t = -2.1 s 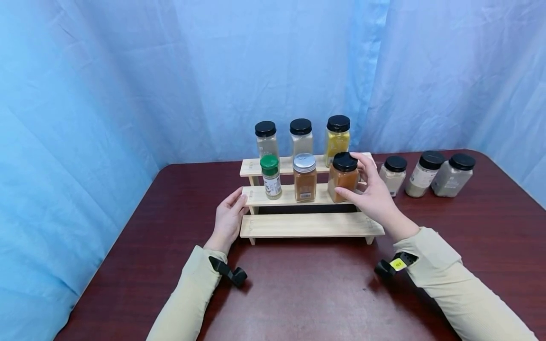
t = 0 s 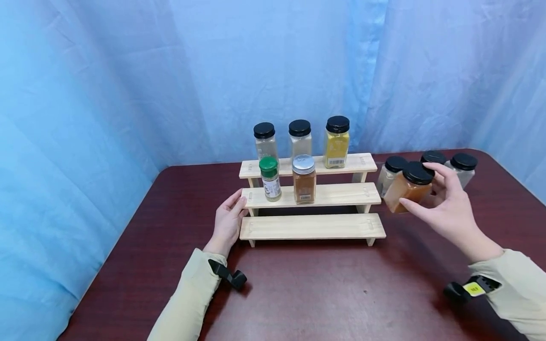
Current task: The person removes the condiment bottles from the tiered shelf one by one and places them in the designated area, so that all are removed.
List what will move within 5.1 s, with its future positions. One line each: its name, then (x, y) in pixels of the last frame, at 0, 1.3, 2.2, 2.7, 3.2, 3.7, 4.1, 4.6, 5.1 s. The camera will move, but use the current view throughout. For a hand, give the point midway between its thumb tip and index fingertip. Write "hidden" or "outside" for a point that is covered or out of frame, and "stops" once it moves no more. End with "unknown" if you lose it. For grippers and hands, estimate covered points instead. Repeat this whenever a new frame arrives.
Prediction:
orange spice jar with black lid: (409, 188) (470, 199) (473, 199) stops
right hand: (418, 183) (478, 191) (481, 189) (482, 189) (512, 171) (482, 171) (433, 179) (384, 181) (345, 181)

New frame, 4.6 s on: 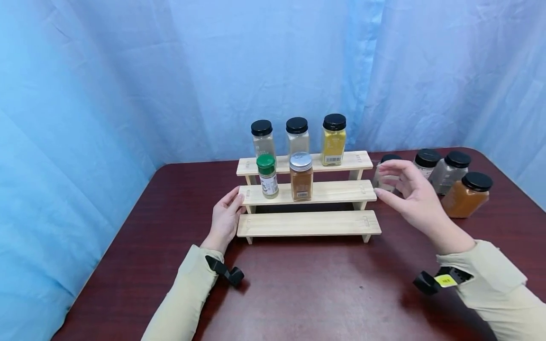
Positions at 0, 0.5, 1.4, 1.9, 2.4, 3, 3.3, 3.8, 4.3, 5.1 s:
brown spice jar with silver lid: (301, 176) (301, 176) (301, 176) (301, 177) (301, 177) (304, 178) (310, 179) (329, 188) (357, 196) (417, 188)
right hand: (380, 178) (342, 178) (304, 174) (301, 174) (301, 173) (305, 175) (313, 178) (334, 188) (363, 195) (423, 186)

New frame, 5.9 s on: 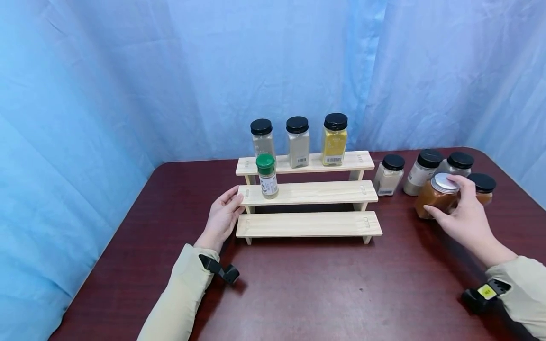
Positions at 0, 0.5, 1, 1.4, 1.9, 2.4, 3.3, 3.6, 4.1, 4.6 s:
right hand: (442, 191) (440, 192) (439, 192) (437, 191) (438, 186) (443, 167) (329, 191) (308, 187) (279, 178) (269, 173)

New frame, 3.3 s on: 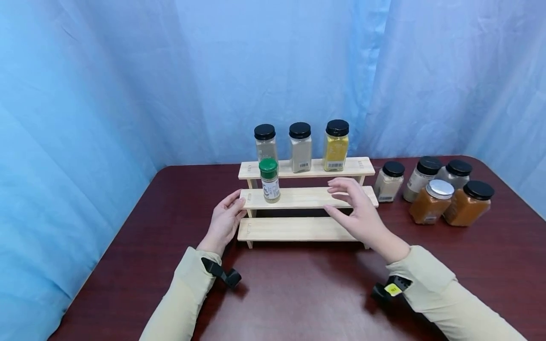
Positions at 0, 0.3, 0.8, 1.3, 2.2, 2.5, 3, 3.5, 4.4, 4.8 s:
small spice bottle with green cap: (270, 181) (270, 181) (270, 181) (270, 180) (269, 182) (269, 183) (282, 185) (303, 196) (339, 201) (358, 201)
right hand: (331, 195) (309, 190) (282, 181) (271, 177) (271, 178) (272, 181) (286, 183) (310, 195) (345, 200) (365, 200)

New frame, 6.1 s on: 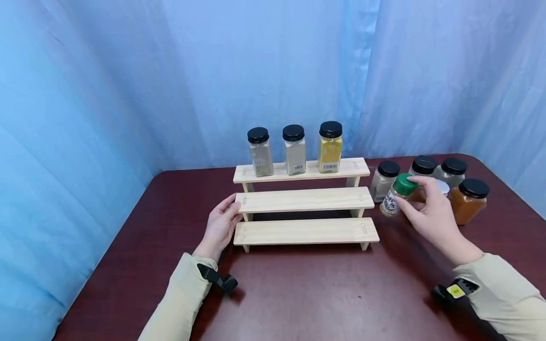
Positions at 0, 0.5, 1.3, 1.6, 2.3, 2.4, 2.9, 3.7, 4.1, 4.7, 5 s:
right hand: (405, 188) (398, 193) (398, 195) (398, 193) (397, 180) (391, 174) (353, 151) (331, 143) stops

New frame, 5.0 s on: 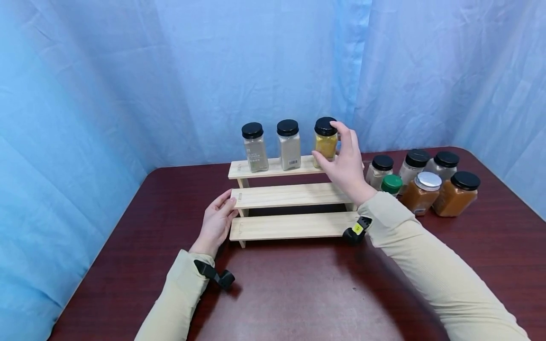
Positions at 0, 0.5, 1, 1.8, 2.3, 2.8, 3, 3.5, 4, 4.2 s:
yellow spice jar with black lid: (325, 143) (330, 145) (338, 160) (359, 187) (384, 202) (412, 215) (422, 220) (454, 226) (479, 222) (480, 223)
right hand: (325, 139) (332, 141) (343, 158) (369, 185) (391, 198) (419, 212) (433, 220) (461, 219) (488, 211) (491, 210)

